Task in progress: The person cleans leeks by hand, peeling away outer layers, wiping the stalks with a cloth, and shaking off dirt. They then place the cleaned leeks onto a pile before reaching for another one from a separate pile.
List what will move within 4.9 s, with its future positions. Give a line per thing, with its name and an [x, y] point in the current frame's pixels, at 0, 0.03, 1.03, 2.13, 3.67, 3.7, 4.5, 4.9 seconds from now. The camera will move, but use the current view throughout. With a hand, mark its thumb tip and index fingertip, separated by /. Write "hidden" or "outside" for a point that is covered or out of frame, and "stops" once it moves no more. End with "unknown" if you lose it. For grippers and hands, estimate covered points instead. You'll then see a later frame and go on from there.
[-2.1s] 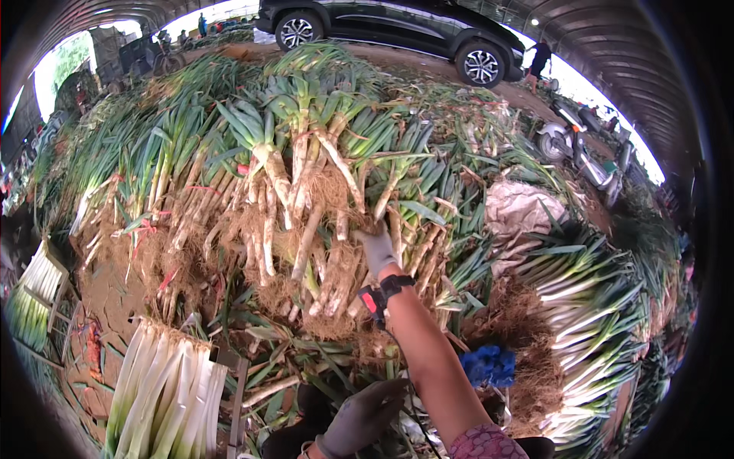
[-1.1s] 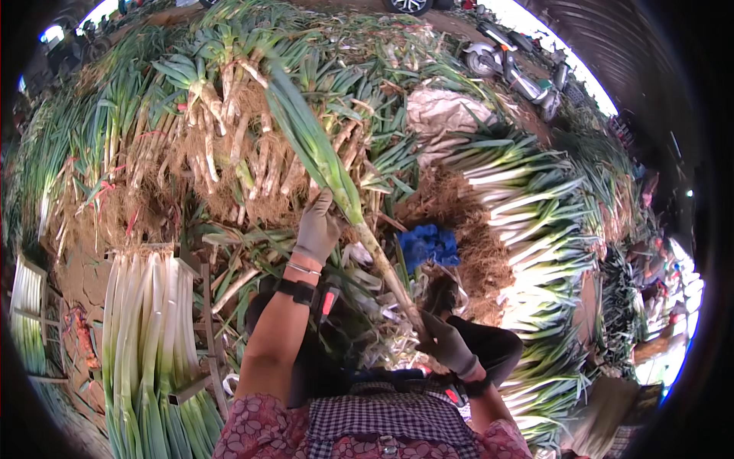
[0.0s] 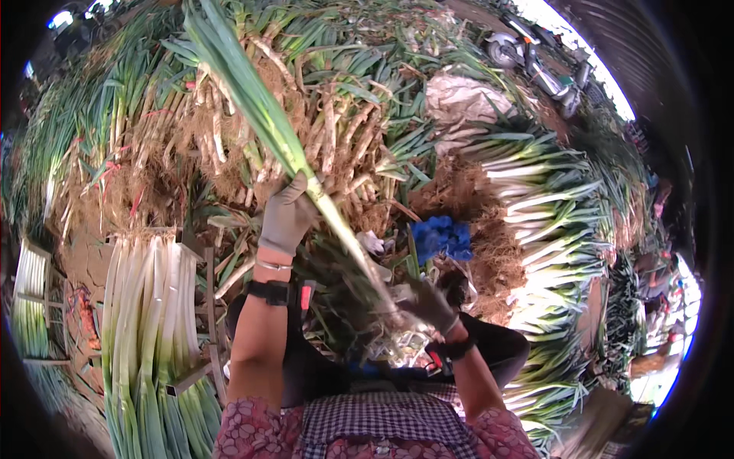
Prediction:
long leek with green leaves: [312, 189] [316, 192] [318, 207] [337, 207] [289, 192] [287, 187] [274, 197] [262, 198]
left hand: [296, 175]/[307, 168] [301, 175]/[314, 169] [312, 166]/[323, 165] [339, 180]/[335, 169] [279, 149]/[277, 144] [279, 148]/[280, 144] [240, 170]/[243, 178] [232, 164]/[234, 169]
right hand: [389, 303]/[391, 274] [391, 293]/[394, 261] [334, 244]/[332, 228] [351, 223]/[356, 212] [365, 301]/[367, 282] [363, 298]/[365, 279] [368, 279]/[371, 243] [398, 291]/[401, 256]

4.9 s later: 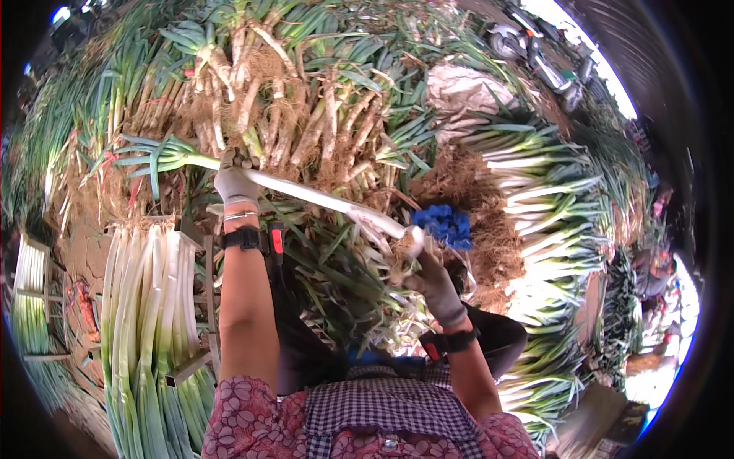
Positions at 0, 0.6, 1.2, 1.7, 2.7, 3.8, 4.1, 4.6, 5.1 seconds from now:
long leek with green leaves: [266, 181] [276, 195] [286, 194] [327, 192] [477, 237] [418, 235] [390, 231] [364, 244] [328, 252]
left hand: [236, 148]/[238, 153] [247, 158]/[247, 161] [252, 160]/[259, 164] [296, 171]/[301, 174] [492, 253]/[492, 235] [424, 236]/[425, 213] [366, 228]/[369, 202] [413, 261]/[421, 237] [379, 265]/[391, 234]
right hand: [400, 278]/[403, 243] [454, 349]/[444, 352] [422, 270]/[434, 241] [508, 276]/[517, 247] [523, 285]/[530, 276] [554, 253]/[547, 248] [615, 292]/[613, 292] [466, 271]/[482, 254] [526, 257]/[519, 253]

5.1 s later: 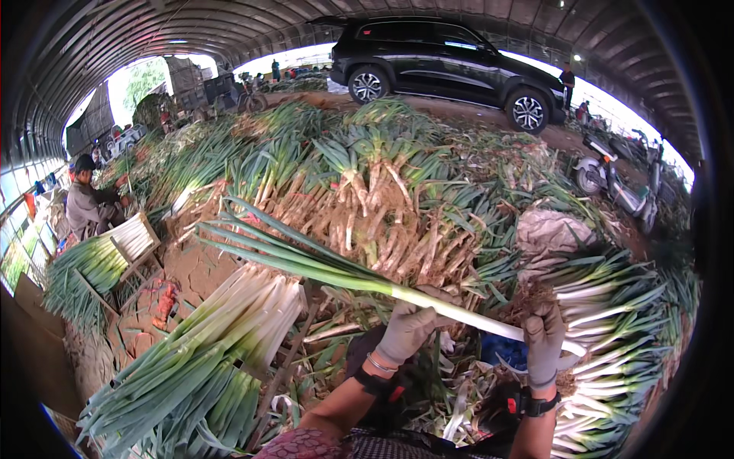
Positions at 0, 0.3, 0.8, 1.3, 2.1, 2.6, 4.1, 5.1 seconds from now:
long leek with green leaves: [407, 295] [401, 289] [403, 274] [452, 288] [462, 295] [457, 304] [467, 310] [588, 363]
left hand: [434, 308]/[445, 294] [414, 297]/[422, 284] [379, 280]/[385, 273] [390, 278]/[395, 266] [429, 278]/[430, 282] [447, 290]/[448, 293] [405, 273]/[410, 275] [595, 330]/[597, 323]
right hand: [533, 316]/[533, 321] [543, 351]/[552, 346] [579, 360]/[581, 352] [581, 319]/[578, 309] [532, 413]/[536, 397] [496, 334]/[505, 322] [583, 350]/[602, 329] outside

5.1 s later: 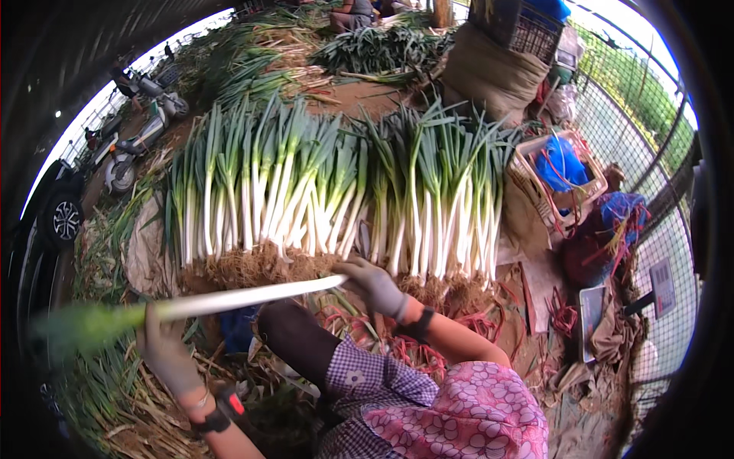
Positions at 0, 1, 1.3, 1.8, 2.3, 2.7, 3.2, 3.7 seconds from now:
leek with brown outer skin: [135, 417] [135, 417] [135, 417] [140, 399] [143, 418] [140, 439] [186, 420] [194, 437]
left hand: [151, 313]/[152, 299] [230, 386]/[232, 383] [218, 410]/[222, 407] [180, 440]/[181, 433] [181, 435]/[181, 428] [169, 429]/[170, 419] [174, 435]/[172, 421] [179, 438]/[179, 430]
right hand: [345, 285]/[336, 268] [434, 251]/[440, 242] [210, 291]/[199, 287] [181, 413]/[175, 404] [200, 414]/[195, 408] [229, 424]/[217, 414] [211, 421]/[195, 404] [211, 440]/[195, 428]

